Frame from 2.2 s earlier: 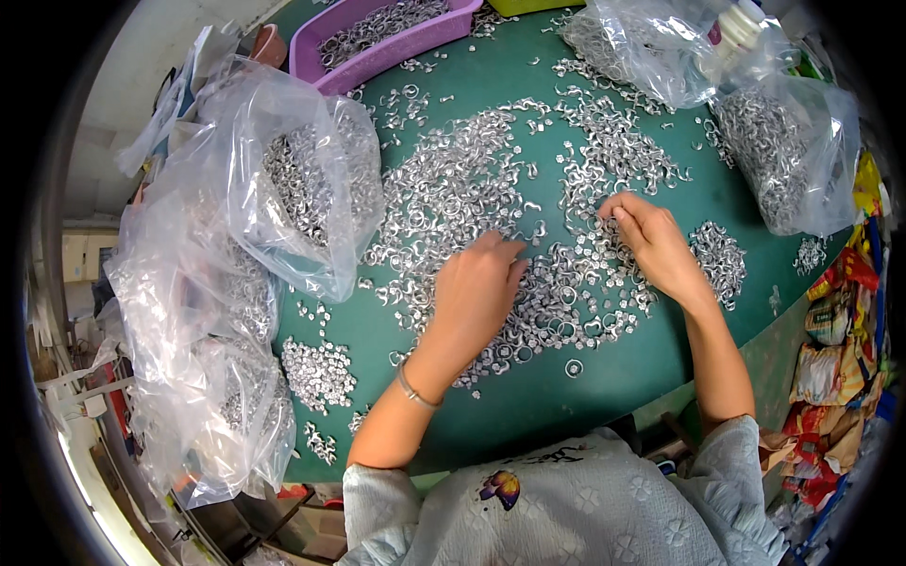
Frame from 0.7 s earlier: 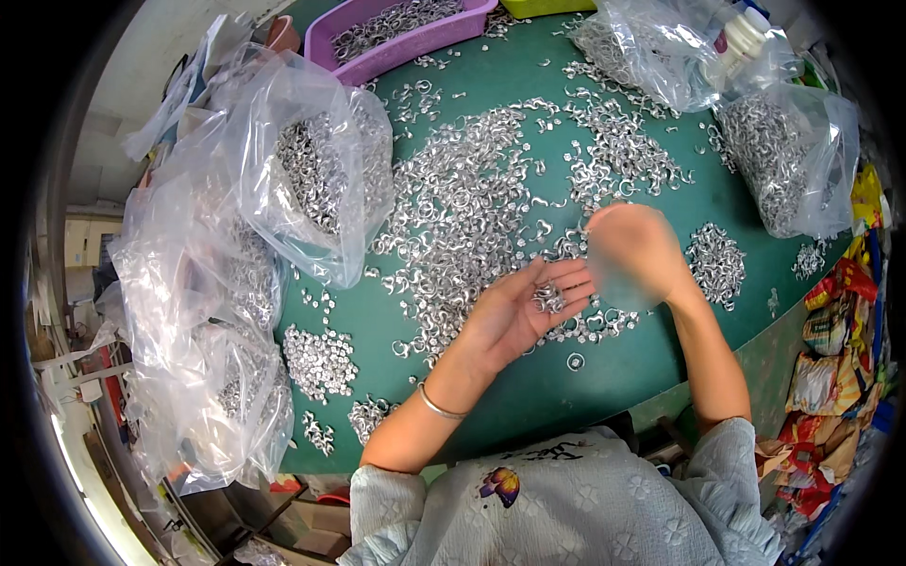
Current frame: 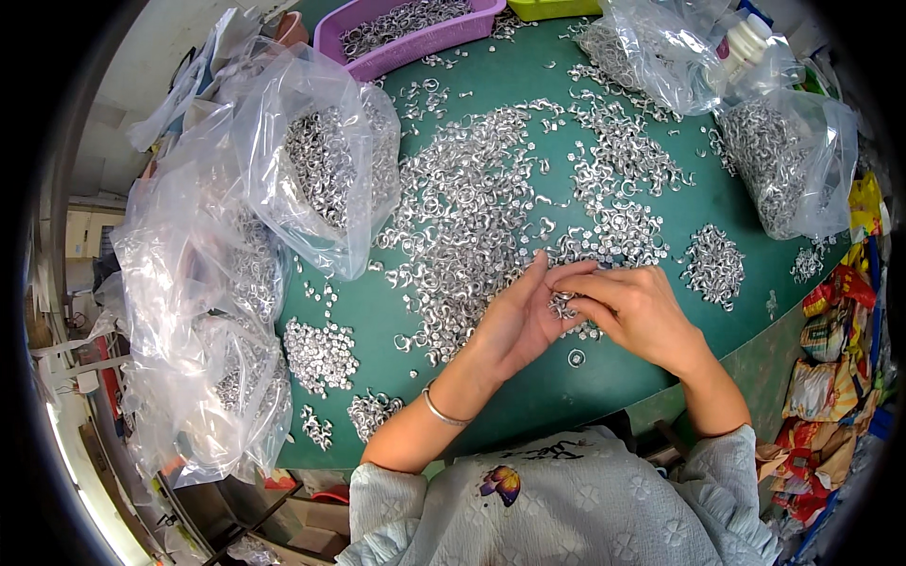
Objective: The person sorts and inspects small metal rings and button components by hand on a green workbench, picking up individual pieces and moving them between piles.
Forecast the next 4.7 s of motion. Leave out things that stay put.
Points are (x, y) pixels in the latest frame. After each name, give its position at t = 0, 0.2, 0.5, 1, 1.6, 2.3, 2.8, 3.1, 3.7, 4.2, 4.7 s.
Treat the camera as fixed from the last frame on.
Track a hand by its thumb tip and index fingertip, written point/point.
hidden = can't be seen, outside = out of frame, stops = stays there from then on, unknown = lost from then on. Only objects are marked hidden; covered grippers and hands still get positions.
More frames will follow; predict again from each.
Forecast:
handful of small silver metal pieces: (562, 304) (564, 307) (567, 306) (532, 309) hidden hidden hidden hidden hidden hidden hidden
left hand: (538, 251)/(595, 266) (543, 252)/(597, 267) (548, 258)/(598, 267) (543, 277)/(561, 268) (569, 231)/(563, 221) (542, 251)/(548, 238) (567, 229)/(570, 219) (545, 242)/(545, 233) (599, 181)/(584, 160) (563, 223)/(563, 208) (545, 224)/(552, 214)
right hand: (581, 304)/(566, 289) (578, 305)/(570, 292) (584, 300)/(578, 288) (668, 239)/(676, 272) (590, 299)/(579, 257) (646, 233)/(645, 213) (616, 216)/(615, 199) (586, 229)/(588, 214) (672, 136)/(671, 138) (598, 263)/(585, 239) (616, 268)/(604, 252)

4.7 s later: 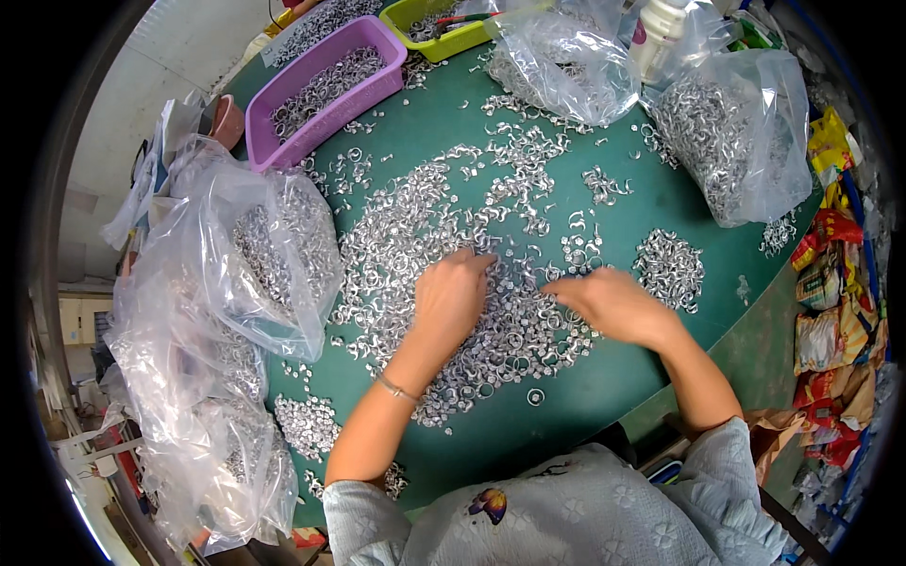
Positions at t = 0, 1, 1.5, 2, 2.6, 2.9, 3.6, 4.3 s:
handful of small silver metal pieces: hidden hidden (471, 266) (479, 249) (487, 233) (472, 240) (464, 257) (494, 232)
small bunch of silver metal rings: hidden hidden (609, 226) (581, 232) (603, 231) hidden hidden (689, 244)
left hand: (483, 271)/(489, 259) (508, 243)/(512, 238) (464, 243)/(486, 241) (524, 238)/(521, 220) (500, 234)/(499, 227) (485, 237)/(481, 234) (459, 230)/(478, 226) (517, 235)/(507, 232)
right hand: (561, 300)/(548, 285) (536, 254)/(535, 238) (596, 192)/(581, 210) (552, 240)/(554, 227) (573, 224)/(575, 219) (555, 248)/(557, 237) (560, 229)/(560, 222) (694, 206)/(677, 220)

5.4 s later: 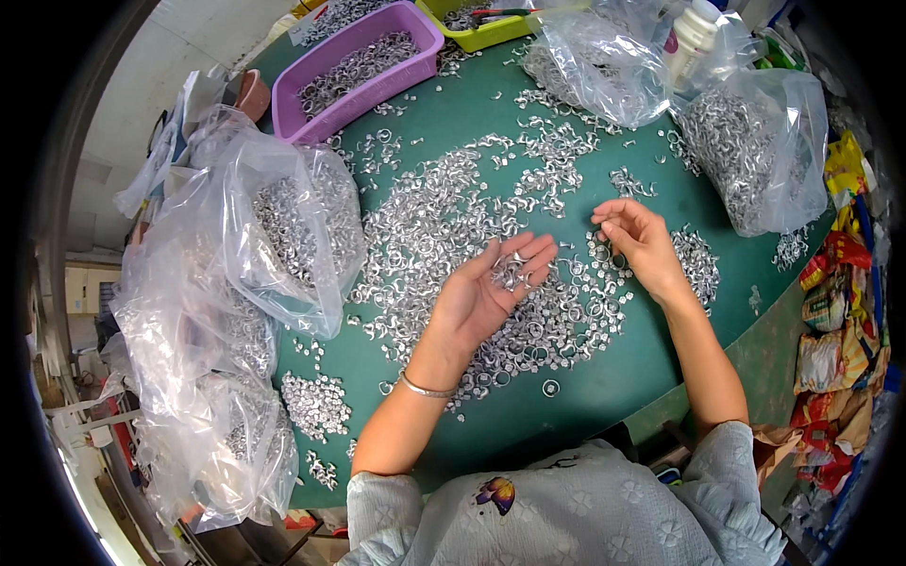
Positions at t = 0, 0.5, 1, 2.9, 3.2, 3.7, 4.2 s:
handful of small silver metal pieces: (510, 272) (506, 295) (515, 313) hidden hidden hidden hidden
left hand: (499, 241)/(530, 236) (493, 270)/(524, 244) (506, 300)/(535, 256) (514, 232)/(514, 229) (506, 243)/(507, 235) (501, 278)/(506, 259) (487, 230)/(481, 214)
right hand: (599, 227)/(595, 219) (580, 243)/(581, 237) (589, 273)/(573, 263) (561, 266)/(555, 260) (562, 220)/(560, 201) (550, 252)/(544, 235) (539, 193)/(532, 190)

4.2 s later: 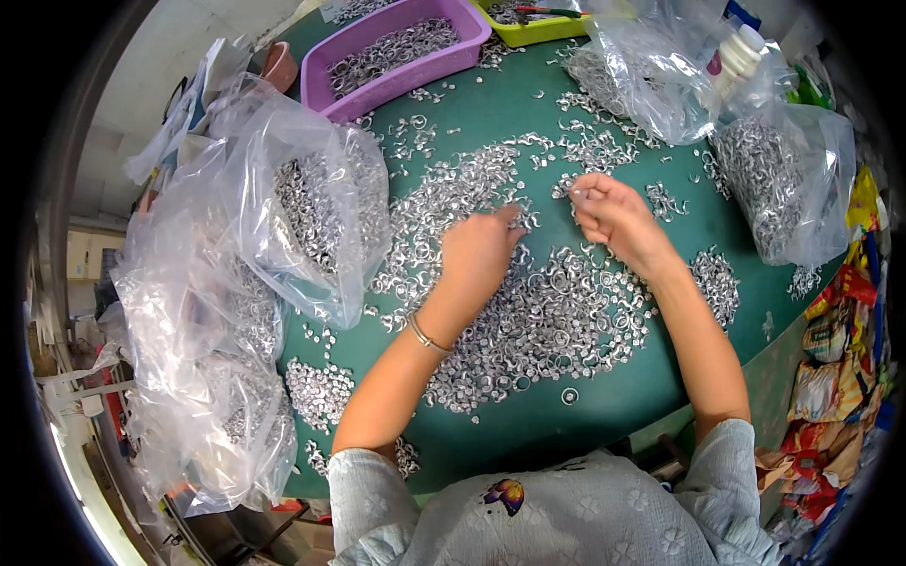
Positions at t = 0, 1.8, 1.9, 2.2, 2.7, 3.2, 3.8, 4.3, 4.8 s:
handful of small silver metal pieces: hidden hidden hidden hidden hidden (445, 281) (461, 250) (472, 227) (514, 310)
small bunch of silver metal rings: (579, 197) (571, 226) (573, 222) hidden hidden hidden (574, 213) (593, 231) (600, 285)
left hand: (520, 230)/(514, 213) (493, 249)/(494, 238) (488, 247)/(487, 235) (499, 235)/(496, 219) (495, 219)/(491, 216) (446, 249)/(456, 251) (495, 239)/(493, 227) (492, 227)/(495, 232) (532, 283)/(542, 288)
right hand: (582, 199)/(573, 195) (566, 206)/(553, 206) (566, 203)/(552, 204) (520, 227)/(518, 210) (526, 227)/(529, 219) (523, 220)/(524, 214) (574, 192)/(569, 200) (586, 194)/(563, 199) (600, 255)/(570, 258)

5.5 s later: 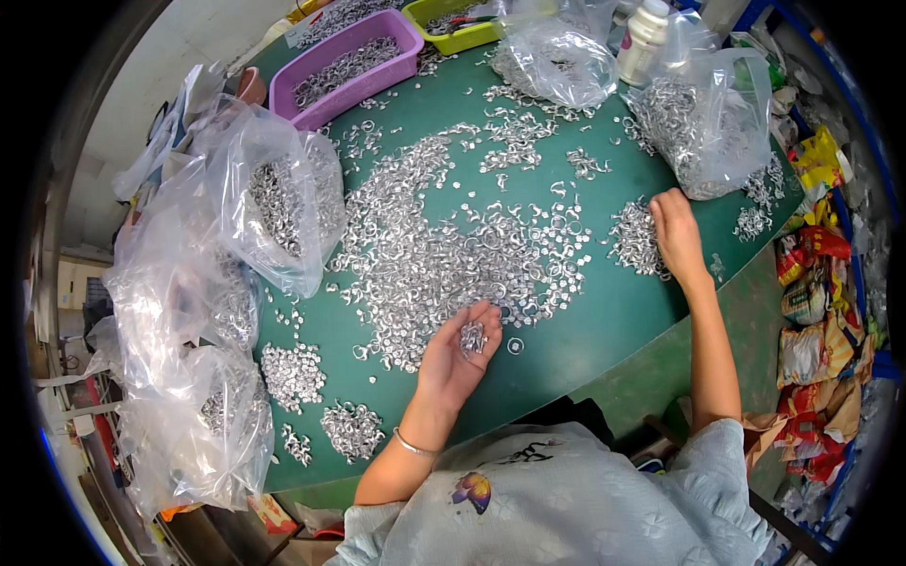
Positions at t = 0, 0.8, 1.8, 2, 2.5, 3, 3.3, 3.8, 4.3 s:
handful of small silver metal pieces: (471, 338) (468, 361) (464, 372) (462, 374) (478, 363) (471, 318) (470, 319) (462, 305) hidden
left hand: (461, 309)/(483, 304) (459, 334)/(479, 326) (455, 344)/(477, 340) (457, 341)/(479, 337) (476, 331)/(497, 325) (473, 285)/(491, 277) (470, 285)/(489, 276) (459, 271)/(474, 261) (495, 257)/(498, 238)
right hand: (654, 202)/(657, 205) (622, 239)/(627, 233) (485, 319)/(477, 299) (541, 243)/(539, 227) (545, 226)/(548, 217) (603, 146)/(595, 140) (537, 199)/(524, 195) (564, 181)/(543, 170) (549, 214)/(548, 206)

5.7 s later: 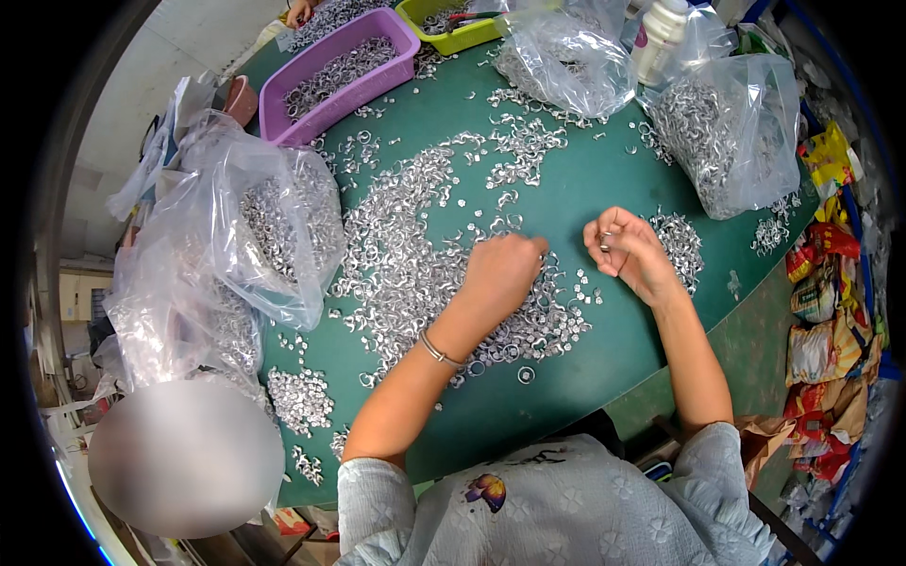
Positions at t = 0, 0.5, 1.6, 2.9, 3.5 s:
few small silver metal pieces: (606, 245) hidden hidden (585, 216) (600, 212)
left hand: (538, 263)/(539, 254) (522, 264)/(525, 255) (495, 162)/(488, 154) (508, 256)/(512, 248) (529, 233)/(526, 220)
right hand: (598, 239)/(595, 237) (564, 267)/(560, 248) (543, 132)/(548, 134) (581, 210)/(577, 208) (580, 219)/(578, 213)

